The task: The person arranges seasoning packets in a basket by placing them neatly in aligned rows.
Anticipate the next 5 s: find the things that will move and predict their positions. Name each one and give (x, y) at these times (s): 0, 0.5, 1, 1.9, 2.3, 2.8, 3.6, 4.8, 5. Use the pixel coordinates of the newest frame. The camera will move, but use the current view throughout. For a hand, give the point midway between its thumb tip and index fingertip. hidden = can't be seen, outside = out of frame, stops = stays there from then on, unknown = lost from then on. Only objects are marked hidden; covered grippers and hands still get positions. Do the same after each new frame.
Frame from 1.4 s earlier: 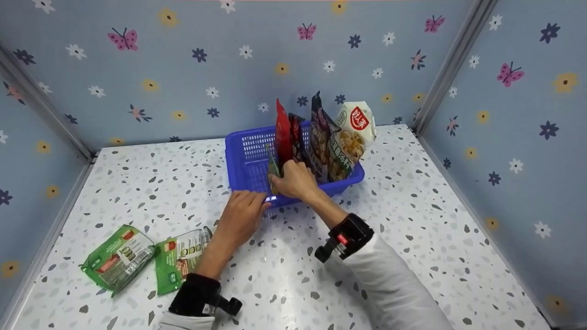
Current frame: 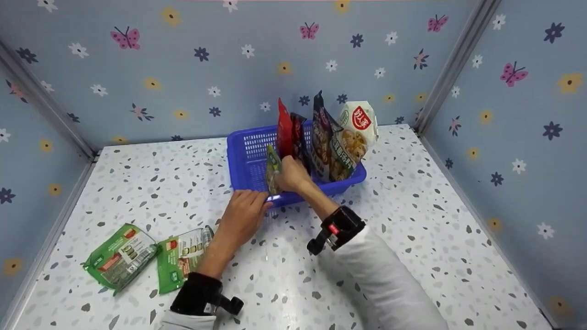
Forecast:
small yellow-green seasoning packet: (272, 170) (270, 169) (266, 172) (276, 167) (277, 166) (276, 163) (287, 167) stops
left hand: (264, 196) (264, 195) (263, 196) (264, 196) (264, 196) (264, 196) (264, 195) (177, 230) (175, 241)
right hand: (274, 172) (270, 168) (271, 176) (277, 168) (272, 167) (271, 165) (283, 190) stops

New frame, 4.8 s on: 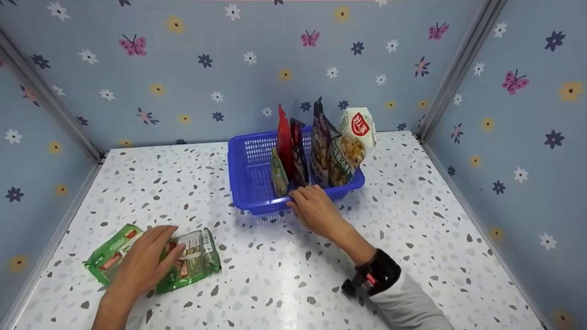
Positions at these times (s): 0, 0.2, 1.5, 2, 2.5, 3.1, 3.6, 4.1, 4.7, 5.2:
green and brown seasoning packet: (188, 259) (188, 260) (193, 261) (216, 237) (253, 219) (270, 218) (268, 192) (276, 172) stops
left hand: (177, 232) (174, 242) (182, 230) (210, 213) (250, 198) (266, 199) (245, 174) (255, 175) (269, 184) (264, 183)
right hand: (282, 196) (282, 195) (282, 196) (283, 191) (268, 195) (274, 206) (285, 183) (291, 170) stops

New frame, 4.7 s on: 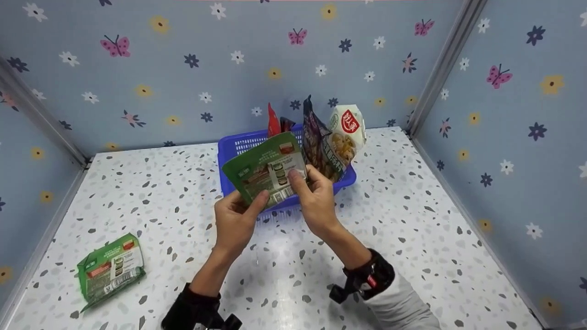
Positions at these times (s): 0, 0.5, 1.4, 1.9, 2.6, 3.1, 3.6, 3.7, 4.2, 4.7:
green and brown seasoning packet: (267, 171) (264, 171) (259, 172) (274, 177) (279, 179) (279, 177) (306, 158) (310, 156) (315, 152) (313, 153)
left hand: (260, 185) (255, 183) (232, 178) (252, 186) (260, 189) (260, 189) (267, 190) (261, 189) (247, 201) (241, 200)
right hand: (283, 169) (279, 170) (273, 176) (261, 189) (277, 188) (282, 191) (308, 167) (313, 163) (318, 160) (315, 155)

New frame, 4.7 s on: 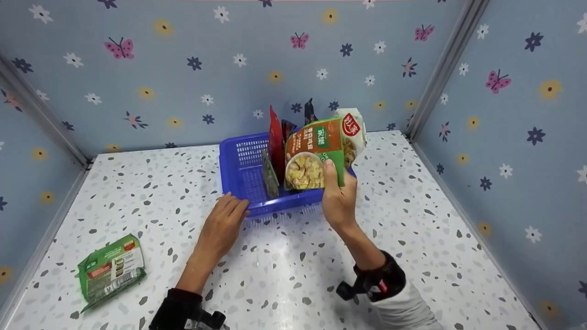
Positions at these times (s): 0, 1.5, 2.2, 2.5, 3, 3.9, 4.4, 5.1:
green and brown seasoning packet: (315, 155) (263, 178) (262, 183) (267, 186) (269, 183) (276, 185) stops
left hand: (242, 202) (263, 212) (264, 213) (264, 212) (264, 212) (264, 212) (264, 212) (259, 210)
right hand: (316, 157) (260, 178) (264, 186) (268, 185) (268, 187) (281, 185) (288, 179) (294, 193)

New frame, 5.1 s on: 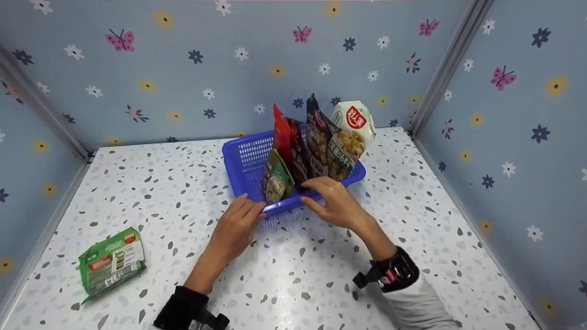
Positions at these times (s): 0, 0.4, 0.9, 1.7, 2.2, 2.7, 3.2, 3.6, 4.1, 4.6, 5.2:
green and orange seasoning packet: (112, 262) (112, 262) (112, 262) (118, 261) (121, 266) (136, 246) (184, 204) (242, 199) (269, 201) (275, 203) (279, 200)
left hand: (259, 205) (247, 205) (145, 209) (105, 241) (108, 240) (121, 221) (167, 184) (226, 178) (255, 181) (264, 183) (265, 178)
right hand: (294, 188) (294, 193) (295, 193) (294, 194) (294, 194) (295, 194) (295, 194) (295, 194) (295, 177) (275, 191) (280, 188)

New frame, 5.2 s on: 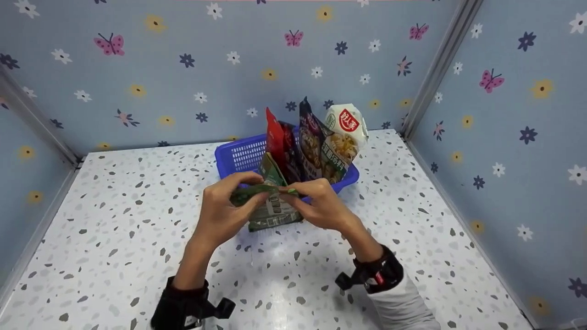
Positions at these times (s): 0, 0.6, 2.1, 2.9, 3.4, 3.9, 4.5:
green and orange seasoning packet: (272, 204) (278, 184) (260, 174) (278, 176) (286, 181) (298, 171) (310, 162)
left hand: (258, 183) (266, 184) (247, 175) (260, 182) (271, 189) (284, 192) (251, 206)
right hand: (274, 192) (293, 175) (289, 165) (275, 180) (285, 180) (296, 171) (311, 162)

